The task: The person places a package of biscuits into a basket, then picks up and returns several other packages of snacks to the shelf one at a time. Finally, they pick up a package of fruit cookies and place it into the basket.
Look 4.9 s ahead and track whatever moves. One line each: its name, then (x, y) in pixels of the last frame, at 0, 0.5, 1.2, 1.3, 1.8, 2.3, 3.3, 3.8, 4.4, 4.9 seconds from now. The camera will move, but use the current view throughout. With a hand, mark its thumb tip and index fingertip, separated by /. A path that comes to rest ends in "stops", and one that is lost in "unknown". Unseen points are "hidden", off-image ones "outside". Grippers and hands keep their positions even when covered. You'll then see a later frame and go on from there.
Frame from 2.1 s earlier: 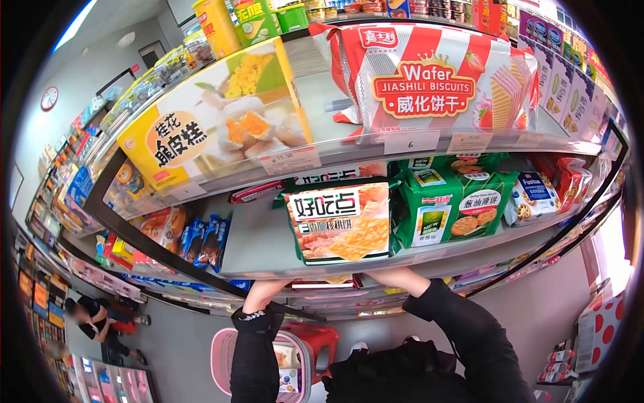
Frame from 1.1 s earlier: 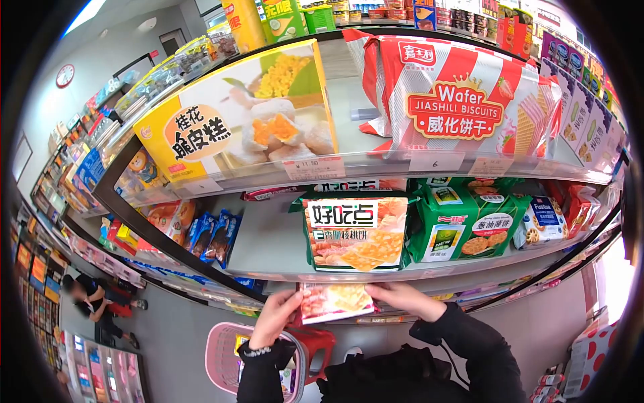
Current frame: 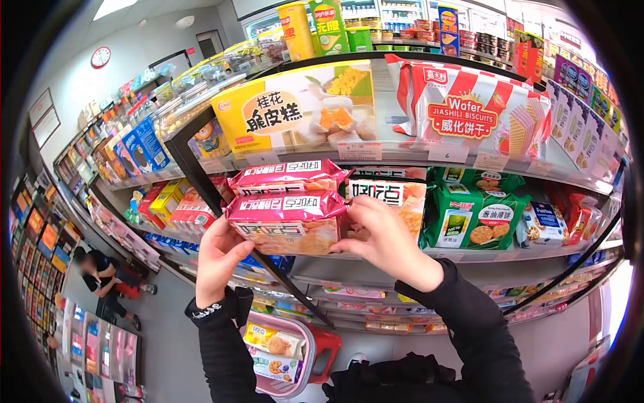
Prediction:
left hand: (253, 245)/(248, 211) (252, 232)/(238, 202) (273, 226)/(267, 200) (275, 223)/(271, 198) (275, 217)/(269, 193) (290, 273)/(272, 247) (348, 369)/(350, 358) outside/(342, 398) (250, 366)/(252, 361) (249, 361)/(246, 359)
right hand: (339, 250)/(341, 207) (320, 237)/(327, 199) (329, 231)/(341, 206) (328, 227)/(341, 204) (340, 234)/(341, 216) (360, 306)/(354, 294) (372, 379)/(371, 366) outside/(385, 401) (296, 386)/(296, 379) (296, 365)/(299, 364)

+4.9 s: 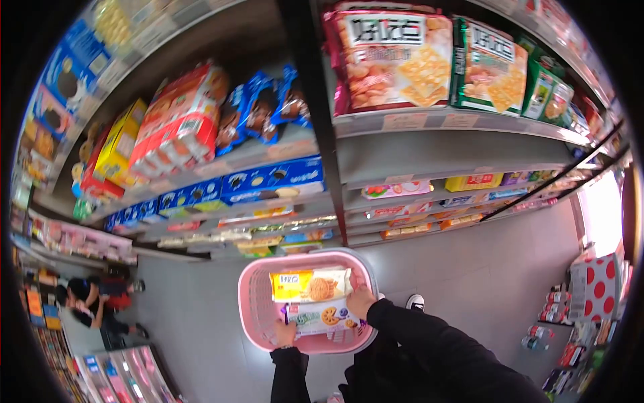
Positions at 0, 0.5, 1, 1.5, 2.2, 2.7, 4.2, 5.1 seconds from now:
white and purple blueberry cookie pack: (321, 317) (323, 325) (368, 340) (547, 305) (585, 237) (577, 174) (559, 149) (558, 149)
left hand: (292, 322)/(285, 322) (285, 319)/(283, 323) (284, 328)/(290, 323) (469, 293)/(467, 287) (533, 230)/(530, 229) (540, 175)/(537, 174) (546, 150)/(541, 142) (548, 149)/(542, 141)
right hand: (354, 303)/(356, 301) (347, 307)/(347, 305) (364, 297)/(367, 292) (533, 283)/(530, 281) (579, 261)/(571, 248) (573, 205)/(570, 196) (565, 153)/(567, 144) (568, 153)/(570, 143)

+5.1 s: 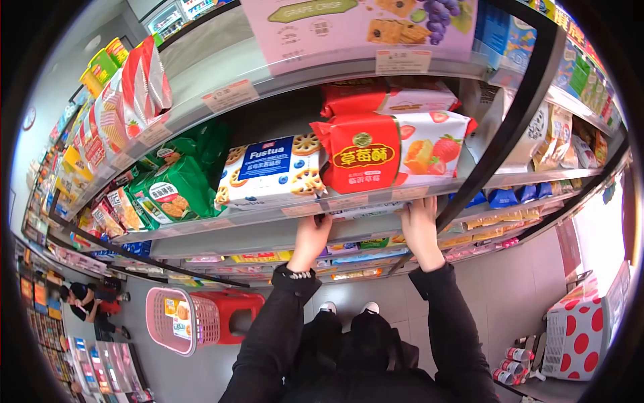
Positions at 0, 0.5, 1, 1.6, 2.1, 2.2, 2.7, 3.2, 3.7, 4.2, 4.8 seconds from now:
white and purple blueberry cookie pack: (182, 328) (182, 328) (182, 328) (182, 328) (182, 328) (182, 328) (188, 329) (191, 330) (173, 335) (151, 314) (233, 320)
left hand: (329, 217)/(324, 206) (255, 314)/(259, 307) (202, 356)/(205, 351) (195, 326)/(198, 321) (172, 326)/(174, 324) (169, 327)/(171, 325) (178, 329)/(178, 327) (179, 327)/(179, 326) (155, 331)/(154, 331) (134, 316)/(134, 316) (197, 316)/(198, 311)
right hand: (406, 209)/(413, 190) (340, 332)/(337, 322) (240, 360)/(238, 352) (232, 325)/(231, 317) (186, 333)/(185, 328) (178, 336)/(178, 332) (193, 335)/(199, 330) (197, 335)/(206, 328) (186, 336)/(192, 331) (168, 314)/(170, 303) (270, 337)/(278, 330)

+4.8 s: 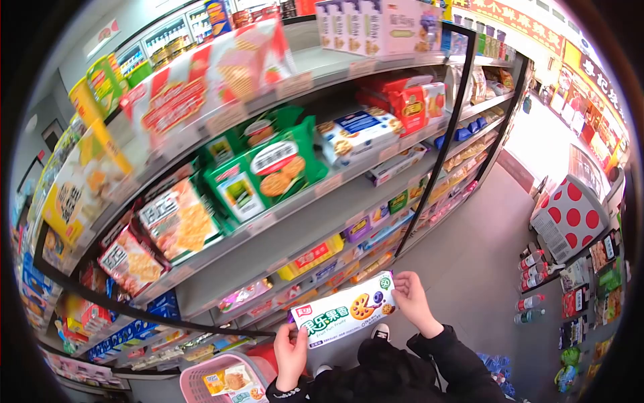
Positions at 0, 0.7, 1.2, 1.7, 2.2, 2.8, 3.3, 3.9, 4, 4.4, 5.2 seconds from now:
white and purple blueberry cookie pack: (343, 310) (401, 227) (409, 180) (406, 181) (407, 174) (404, 167) stops
left hand: (305, 329)/(299, 328) (371, 234)/(357, 218) (376, 196)/(367, 185) (383, 185)/(375, 180) (384, 185)/(374, 177) (396, 260)/(390, 252) (321, 321)/(317, 313) (227, 390)/(227, 386) (229, 395)/(229, 392) (242, 400)/(241, 398) (240, 402)/outside
right hand: (392, 292)/(396, 278) (443, 218)/(445, 205) (440, 173)/(445, 158) (431, 159)/(433, 146) (435, 167)/(438, 146) (430, 235)/(422, 230) (369, 303)/(362, 297) (261, 373)/(256, 368) (257, 379)/(253, 375) (258, 389)/(253, 387) (259, 394)/(256, 391)

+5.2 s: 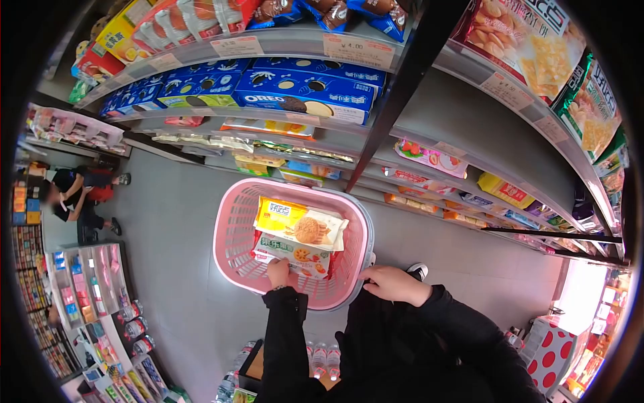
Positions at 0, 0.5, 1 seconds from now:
white and red strawberry cookie pack: (293, 256) (290, 265) (473, 225)
left hand: (285, 258)/(285, 259) (276, 287)/(276, 278) (463, 260)/(461, 235)
right hand: (366, 287)/(361, 277) (355, 280)/(352, 258) (507, 264)/(502, 230)

